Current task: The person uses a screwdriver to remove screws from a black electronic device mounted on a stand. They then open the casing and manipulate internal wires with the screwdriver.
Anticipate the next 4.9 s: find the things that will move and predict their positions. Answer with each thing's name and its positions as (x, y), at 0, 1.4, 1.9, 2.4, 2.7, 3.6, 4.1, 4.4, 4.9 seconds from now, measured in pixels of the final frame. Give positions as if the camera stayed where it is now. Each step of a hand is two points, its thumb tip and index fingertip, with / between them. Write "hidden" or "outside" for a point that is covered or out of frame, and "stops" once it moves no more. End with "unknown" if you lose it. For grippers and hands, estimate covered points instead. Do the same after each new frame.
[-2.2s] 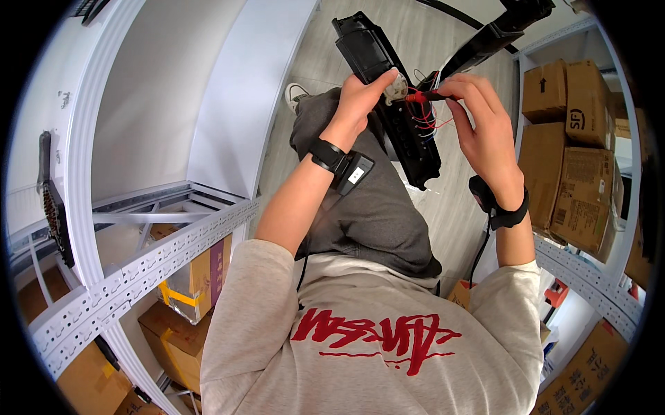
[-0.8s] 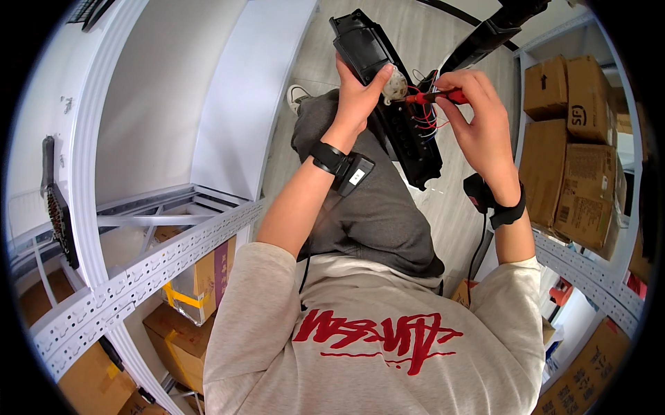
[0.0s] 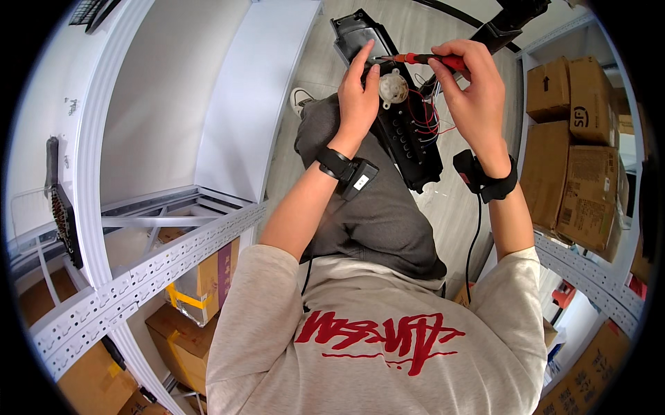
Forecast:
red and black screwdriver: (424, 59) (448, 75) (413, 81) (413, 82) (413, 74) (423, 68) (421, 70) (430, 68) (448, 78)
long black plastic device casing with wires: (392, 102) (400, 107) stops
left hand: (378, 67)/(371, 45) (375, 72)/(380, 57) (370, 63)/(383, 56) (368, 62)/(382, 54) (370, 63)/(383, 56) (384, 72)/(381, 67) (383, 71)/(382, 68) (378, 69)/(380, 60) (389, 74)/(380, 51)
right hand: (440, 63)/(444, 51) (460, 77)/(466, 67) (423, 84)/(419, 71) (420, 83)/(415, 71) (424, 78)/(420, 67) (439, 69)/(441, 61) (437, 71)/(439, 62) (448, 72)/(452, 64) (462, 78)/(465, 69)

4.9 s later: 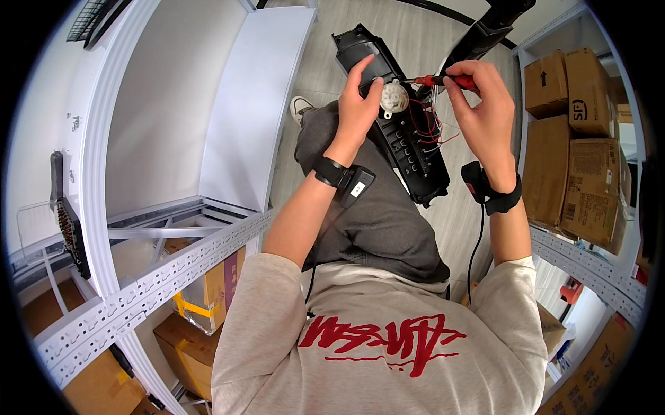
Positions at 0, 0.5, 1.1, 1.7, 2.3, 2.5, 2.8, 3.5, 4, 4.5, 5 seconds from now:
red and black screwdriver: (439, 81) (434, 81) (432, 78) (433, 75) (430, 74) (432, 69) (432, 74) (428, 71) (428, 68) stops
right hand: (454, 81)/(456, 71) (448, 82)/(447, 71) (439, 70)/(457, 71) (445, 62)/(464, 69) (443, 64)/(458, 70) (443, 58)/(468, 69) (447, 64)/(472, 72) (441, 70)/(456, 65) (441, 67)/(454, 60) (443, 65)/(447, 55) (441, 63)/(439, 52)

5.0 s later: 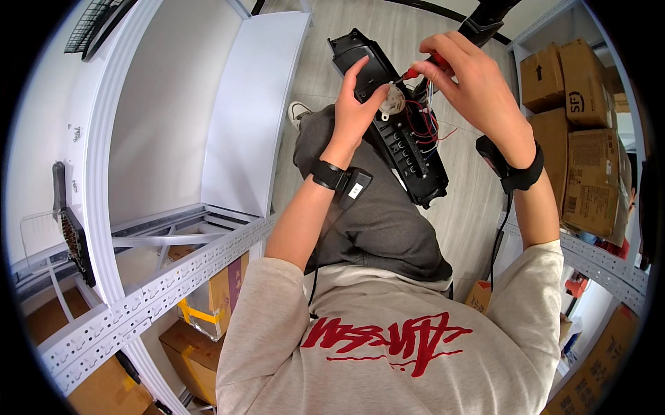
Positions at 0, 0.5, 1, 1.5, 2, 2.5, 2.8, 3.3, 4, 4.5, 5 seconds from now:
red and black screwdriver: (424, 66) (427, 68) (427, 67) (418, 62) (422, 55) (450, 103) (440, 114) stops
left hand: (387, 89)/(369, 60) (389, 89)/(371, 61) (388, 88)/(372, 62) (379, 82)/(375, 67) (374, 82)/(374, 78) (368, 80)/(365, 68) (383, 87)/(367, 66) stops
right hand: (434, 63)/(431, 52) (437, 62)/(436, 46) (443, 64)/(435, 55) (436, 62)/(427, 49) (440, 57)/(434, 42) (472, 107)/(469, 96) (461, 119)/(458, 108) (455, 117)/(456, 109) stops

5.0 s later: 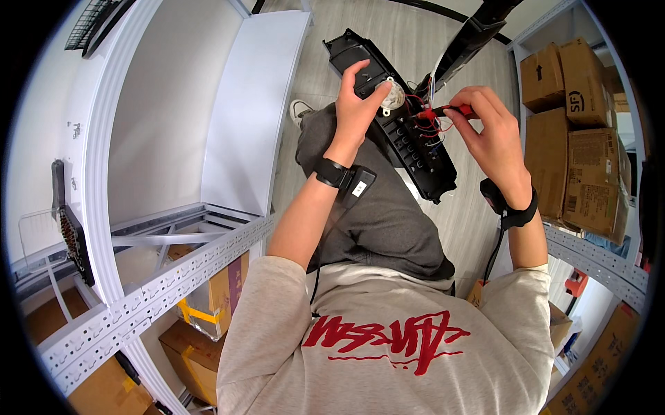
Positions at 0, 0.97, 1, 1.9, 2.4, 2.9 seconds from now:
right hand: (455, 112)/(458, 104) (453, 108)/(473, 115) (454, 108)/(474, 115) (451, 121)/(459, 111) stops

